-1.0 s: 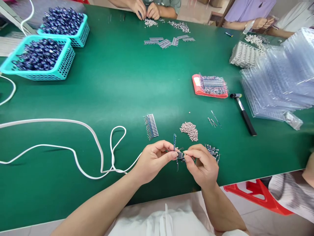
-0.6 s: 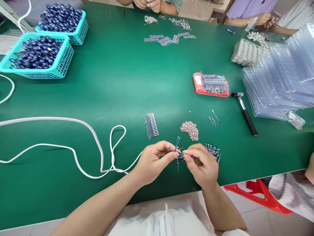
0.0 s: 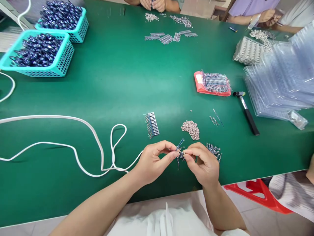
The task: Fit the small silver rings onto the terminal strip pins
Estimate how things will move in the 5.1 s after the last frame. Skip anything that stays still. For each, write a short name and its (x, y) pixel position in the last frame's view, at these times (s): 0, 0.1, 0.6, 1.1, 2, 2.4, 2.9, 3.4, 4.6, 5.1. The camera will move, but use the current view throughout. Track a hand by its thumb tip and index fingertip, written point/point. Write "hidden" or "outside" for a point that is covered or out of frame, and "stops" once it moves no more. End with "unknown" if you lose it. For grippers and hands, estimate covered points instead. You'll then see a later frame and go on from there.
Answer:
left hand: (178, 153)/(177, 153) (177, 153)/(177, 153) (179, 154)/(177, 156) (178, 154)/(177, 156) (179, 155)/(175, 155) (178, 154)/(175, 155) (177, 157)/(176, 161) (177, 159)/(176, 164) (180, 158)/(180, 162) (179, 157)/(177, 160)
right hand: (186, 156)/(184, 154) (186, 156)/(184, 154) (185, 157)/(183, 156) (185, 156)/(183, 156) (184, 156)/(182, 157) (184, 156)/(183, 157) (183, 162)/(182, 160) (183, 163)/(181, 161) (186, 160)/(184, 159) (189, 159)/(187, 161)

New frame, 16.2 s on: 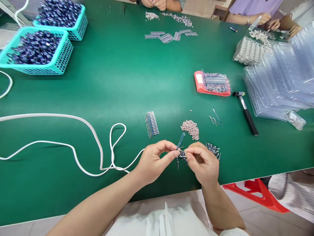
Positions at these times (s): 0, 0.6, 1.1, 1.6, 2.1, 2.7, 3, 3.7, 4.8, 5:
blue terminal strip with pins: (180, 151) (180, 151) (180, 151) (180, 152) (180, 152) (180, 152) (180, 152) (180, 154) (181, 157) (180, 158)
left hand: (178, 152)/(177, 152) (178, 151)/(177, 151) (178, 152)/(177, 152) (178, 152)/(177, 152) (178, 152)/(177, 152) (178, 153)/(177, 154) (178, 154)/(178, 157) (177, 156)/(178, 160) stops
right hand: (187, 154)/(185, 154) (188, 153)/(185, 154) (188, 153)/(184, 154) (187, 154)/(185, 153) (187, 154)/(184, 153) (186, 155)/(184, 155) (185, 158)/(184, 157) (184, 162)/(184, 159) stops

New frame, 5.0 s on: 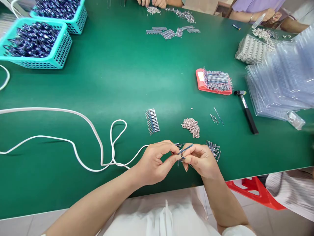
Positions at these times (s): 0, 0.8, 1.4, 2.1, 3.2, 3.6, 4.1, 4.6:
blue terminal strip with pins: (182, 155) (181, 149) (185, 154) (179, 149) stops
left hand: (179, 155)/(181, 159) (181, 152)/(179, 152) (182, 158)/(182, 162) (177, 146)/(174, 150) stops
right hand: (185, 159)/(184, 158) (187, 152)/(185, 152) (189, 159)/(187, 161) (199, 142)/(196, 140) (198, 139)/(195, 139) (197, 140)/(194, 140) (199, 140)/(195, 138) (197, 141)/(193, 139)

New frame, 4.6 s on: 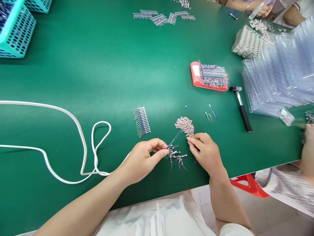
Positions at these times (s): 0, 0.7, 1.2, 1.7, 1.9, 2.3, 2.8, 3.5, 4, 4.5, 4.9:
blue terminal strip with pins: (172, 151) (172, 152) (177, 160) (175, 164) (173, 164) (173, 164) (173, 160) (173, 154) stops
small silver ring: hidden (187, 136) (181, 150) (182, 149) (184, 149) (183, 148) (182, 148) (181, 153) (179, 153) stops
left hand: (169, 149)/(167, 154) (169, 151)/(168, 155) (172, 166)/(175, 168) (174, 169)/(176, 170) (173, 168)/(176, 168) (172, 164)/(174, 165) (171, 159)/(171, 161) (171, 153)/(169, 155) stops
right hand: (191, 142)/(187, 140) (191, 139)/(187, 140) (184, 152)/(181, 151) (185, 152)/(183, 151) (186, 152)/(186, 150) (185, 151)/(184, 149) (185, 151)/(183, 149) (184, 156)/(181, 154) (182, 156)/(179, 155) stops

